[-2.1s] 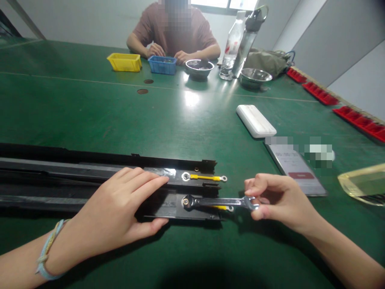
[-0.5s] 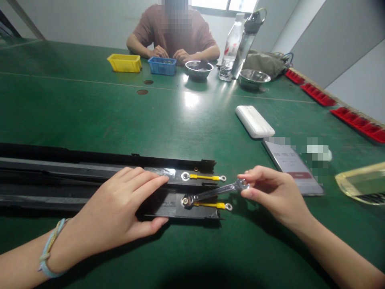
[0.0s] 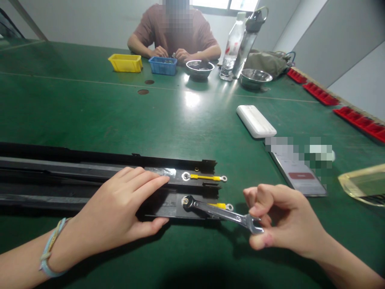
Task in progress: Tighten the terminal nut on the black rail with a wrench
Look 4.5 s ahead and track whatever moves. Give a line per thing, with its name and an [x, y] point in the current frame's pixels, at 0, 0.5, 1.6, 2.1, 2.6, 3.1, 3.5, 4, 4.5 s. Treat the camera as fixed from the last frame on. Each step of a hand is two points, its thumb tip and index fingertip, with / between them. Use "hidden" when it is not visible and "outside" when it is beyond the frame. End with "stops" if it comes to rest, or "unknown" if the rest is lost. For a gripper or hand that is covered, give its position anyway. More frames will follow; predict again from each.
silver ratcheting combination wrench: [223, 214] [219, 197] [217, 194] [212, 193] [217, 206] [218, 202] [213, 196] [218, 214] [214, 196]
right hand: [250, 247]/[263, 224] [239, 204]/[247, 195] [240, 196]/[245, 189] [236, 188]/[239, 186] [246, 226]/[251, 209] [243, 213]/[248, 201] [235, 200]/[242, 191] [252, 250]/[258, 224] [236, 200]/[242, 191]

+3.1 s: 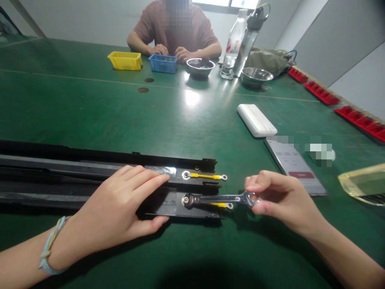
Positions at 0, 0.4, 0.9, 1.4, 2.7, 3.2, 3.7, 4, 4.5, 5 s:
silver ratcheting combination wrench: [221, 198] [215, 192] [222, 210] [217, 193] [219, 196] [221, 200] [215, 192] [219, 202] [216, 192] [217, 198]
right hand: [247, 209]/[252, 197] [239, 196]/[245, 187] [257, 246]/[262, 220] [240, 196]/[245, 187] [242, 202]/[249, 192] [245, 216]/[254, 202] [237, 194]/[245, 188] [244, 221]/[255, 205] [236, 195]/[244, 187] [239, 208]/[251, 198]

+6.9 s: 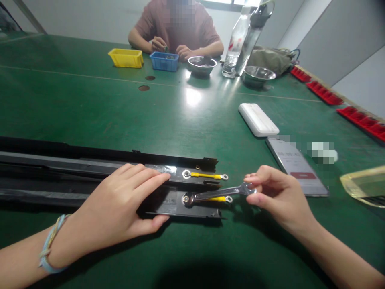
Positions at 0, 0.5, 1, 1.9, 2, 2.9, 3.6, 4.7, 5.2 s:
silver ratcheting combination wrench: [220, 193] [221, 197] [223, 200] [222, 204] [223, 204] [216, 189] [220, 197] outside outside
left hand: [163, 209]/[168, 178] [163, 209]/[168, 177] [163, 208]/[169, 177] [162, 207]/[168, 176] [163, 207]/[169, 176] [162, 207]/[169, 177] [163, 208]/[169, 177] outside/[141, 234] [130, 286]/[142, 227]
right hand: [243, 197]/[250, 191] [246, 208]/[254, 197] [248, 216]/[256, 202] [248, 227]/[258, 208] [250, 231]/[260, 211] [242, 184]/[238, 179] [251, 210]/[252, 196] unknown

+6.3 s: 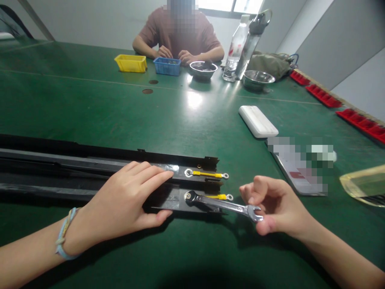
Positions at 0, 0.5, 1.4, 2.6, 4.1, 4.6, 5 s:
silver ratcheting combination wrench: [224, 205] [214, 179] [211, 184] [210, 184] [219, 180] [213, 174] [212, 174]
left hand: [166, 205]/[172, 175] [167, 195]/[172, 169] [165, 190]/[170, 165] [164, 190]/[160, 182] [167, 191]/[168, 179] [165, 189]/[165, 178] [164, 191]/[164, 178]
right hand: [257, 230]/[257, 207] [234, 176]/[234, 174] [235, 196]/[238, 185] [234, 195]/[237, 185] [242, 186]/[246, 179] [230, 170]/[234, 169] [233, 170]/[231, 165]

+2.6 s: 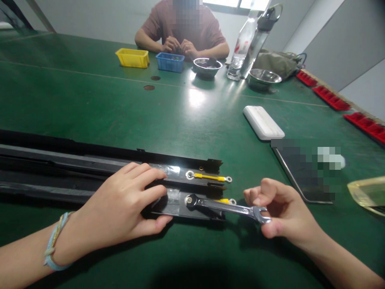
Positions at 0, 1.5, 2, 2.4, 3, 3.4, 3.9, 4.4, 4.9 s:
silver ratcheting combination wrench: [227, 208] [240, 205] [229, 193] [228, 193] [233, 197] [236, 223] [227, 196] [229, 212] [226, 198]
left hand: [166, 210]/[161, 198] [171, 214]/[171, 197] [168, 211]/[169, 195] [167, 212]/[167, 195] [172, 212]/[170, 194] [168, 214]/[168, 197] stops
right hand: [266, 234]/[264, 212] [278, 221]/[276, 205] [256, 193]/[256, 188] [258, 192]/[252, 182] [261, 212]/[261, 191] [282, 278]/[278, 235] [259, 198]/[254, 186] [270, 238]/[268, 215] [255, 206]/[261, 197]

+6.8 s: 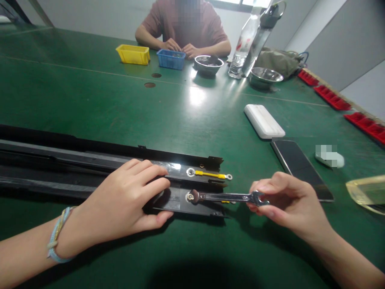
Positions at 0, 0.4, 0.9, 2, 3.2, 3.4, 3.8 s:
silver ratcheting combination wrench: [227, 197] [230, 201] [230, 202] [233, 203] [231, 200] [233, 205] [228, 196]
left hand: [168, 206]/[166, 190] [171, 205]/[168, 189] [172, 202]/[169, 187] [175, 202]/[172, 188] [171, 204]/[168, 189] [174, 201]/[170, 186] [170, 206]/[167, 191]
right hand: [254, 207]/[262, 196] [256, 215]/[265, 203] [259, 228]/[269, 214] [259, 223]/[270, 213] [262, 221]/[274, 208] [265, 239]/[281, 222] [256, 203]/[266, 195]

